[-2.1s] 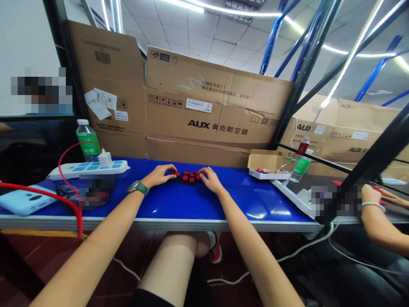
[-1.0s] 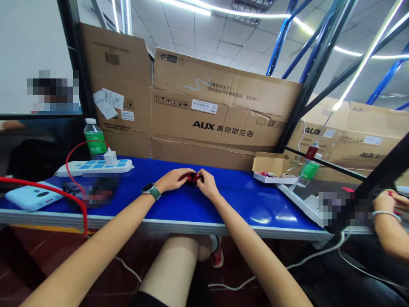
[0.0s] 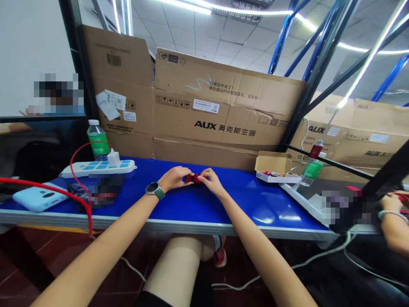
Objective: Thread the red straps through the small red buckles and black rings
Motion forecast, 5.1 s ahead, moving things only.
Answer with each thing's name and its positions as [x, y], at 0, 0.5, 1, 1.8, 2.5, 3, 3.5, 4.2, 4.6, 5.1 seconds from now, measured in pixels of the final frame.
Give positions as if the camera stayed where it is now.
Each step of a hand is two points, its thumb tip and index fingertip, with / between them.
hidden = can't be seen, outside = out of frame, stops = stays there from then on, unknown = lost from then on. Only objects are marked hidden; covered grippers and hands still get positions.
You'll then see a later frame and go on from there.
red strap: [194, 178] [206, 177] [201, 174] [195, 169] [200, 167] [178, 193] [176, 185] stops
black ring buckle: hidden [202, 178] [200, 178] [196, 177] [222, 168] [218, 176] stops
left hand: [193, 183]/[192, 178] [191, 178]/[191, 171] [195, 179]/[195, 172] [179, 165]/[178, 164] [167, 160]/[167, 156] [171, 169]/[171, 167] [175, 174]/[177, 169] [186, 182]/[189, 181] [193, 185]/[195, 176] [194, 183]/[198, 177]
right hand: [199, 176]/[200, 180] [220, 166]/[214, 172] [194, 181]/[195, 171] [197, 181]/[200, 177] [218, 168]/[219, 165] [220, 179]/[215, 175] [210, 178]/[210, 174] [191, 189]/[193, 188] [202, 174]/[203, 175] [196, 180]/[198, 178]

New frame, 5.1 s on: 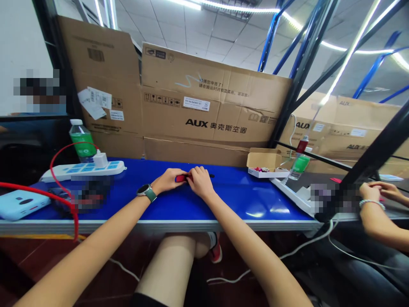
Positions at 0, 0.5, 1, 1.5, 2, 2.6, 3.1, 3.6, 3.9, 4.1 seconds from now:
red strap: [181, 178] [184, 179] [188, 178] [190, 176] [191, 174] [187, 175] [188, 176] [174, 164] [154, 161] [153, 166]
black ring buckle: hidden hidden hidden hidden [194, 174] hidden hidden [191, 175] [202, 168] [212, 167]
left hand: [185, 181]/[189, 175] [185, 182]/[190, 177] [189, 186]/[188, 178] [186, 182]/[184, 178] [186, 180]/[183, 175] [186, 174]/[184, 172] [186, 173]/[184, 175] [158, 156]/[157, 157] [140, 157]/[139, 157] [151, 154]/[150, 156]
right hand: [188, 178]/[190, 176] [192, 176]/[192, 178] [191, 175]/[191, 178] [198, 172]/[196, 174] [204, 166]/[203, 169] [183, 179]/[189, 176] [186, 177]/[190, 178] [188, 178]/[193, 178] [199, 172]/[201, 168] [210, 168]/[211, 163]

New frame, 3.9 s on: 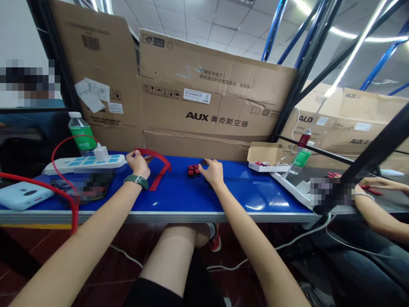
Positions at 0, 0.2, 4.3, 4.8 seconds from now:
red strap: [155, 155] [154, 160] [158, 187] [158, 187]
black ring buckle: [203, 163] [213, 162] [215, 173] [215, 173]
left hand: [141, 151]/[140, 151] [152, 149]/[151, 150] unknown
right hand: [200, 166]/[202, 163] [211, 163]/[212, 158] [195, 175]/[191, 172] [194, 174]/[191, 172]

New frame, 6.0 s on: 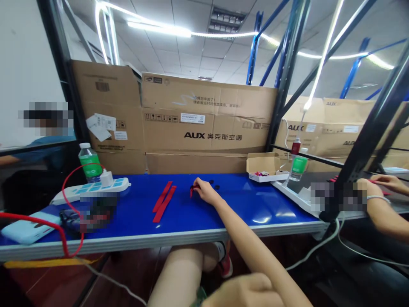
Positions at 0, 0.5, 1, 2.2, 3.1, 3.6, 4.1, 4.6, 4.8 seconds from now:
red strap: [192, 190] [199, 184] [192, 180] [189, 179] [188, 180] [177, 178] [161, 176] [146, 187] [151, 202]
black ring buckle: hidden hidden hidden hidden [192, 183] [187, 185] [196, 180] [207, 181] hidden
left hand: [260, 271]/[260, 259] [196, 189]/[200, 180] [191, 185]/[191, 182] [189, 184]/[187, 178] [188, 181]/[187, 184] [168, 170]/[169, 174] [142, 170]/[144, 174] [158, 173]/[159, 175] [160, 183]/[155, 184]
right hand: [195, 188]/[194, 187] [202, 182]/[201, 180] [194, 184]/[194, 181] [194, 179]/[197, 182] [185, 189]/[188, 183] [184, 190]/[185, 185] [196, 183]/[195, 177] [207, 185]/[205, 179] [199, 184]/[201, 180]

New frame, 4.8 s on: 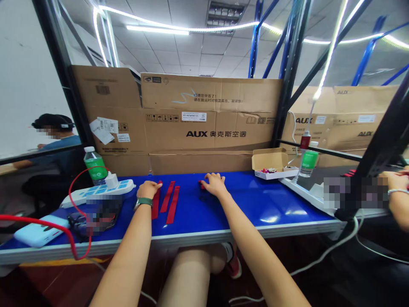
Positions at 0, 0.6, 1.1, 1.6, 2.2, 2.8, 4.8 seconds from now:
red strap: [156, 203] [147, 208] stops
red strap: [203, 184] [195, 180] [194, 184] [193, 182] [193, 179] [191, 177] hidden
black ring buckle: hidden hidden hidden hidden hidden [197, 181] [206, 192]
left hand: [164, 184]/[159, 185] [194, 186]/[198, 176] [195, 187]/[195, 183] [193, 186]/[193, 182] [193, 181]/[193, 177] [189, 177]/[189, 183] unknown
right hand: [203, 184]/[206, 180] [202, 180]/[198, 174] [197, 184]/[197, 183] [197, 179]/[198, 182] [201, 178]/[201, 173] [192, 183]/[195, 181] [176, 211]/[173, 201]

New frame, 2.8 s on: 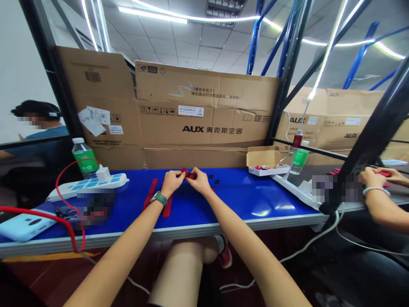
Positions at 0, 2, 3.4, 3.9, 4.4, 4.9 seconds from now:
red strap: [152, 188] [152, 188] [156, 198] [163, 182] stops
red strap: [167, 206] [175, 197] [165, 194] [173, 191] [181, 187] [188, 184]
red strap: [187, 172] hidden [156, 181] [157, 185] stops
black ring buckle: [192, 176] [201, 187] [201, 187] hidden hidden hidden
right hand: [187, 178]/[190, 176] [171, 206]/[167, 196] [206, 176]/[205, 175] [193, 187]/[191, 180] [194, 186]/[193, 180] [201, 180]/[196, 180]

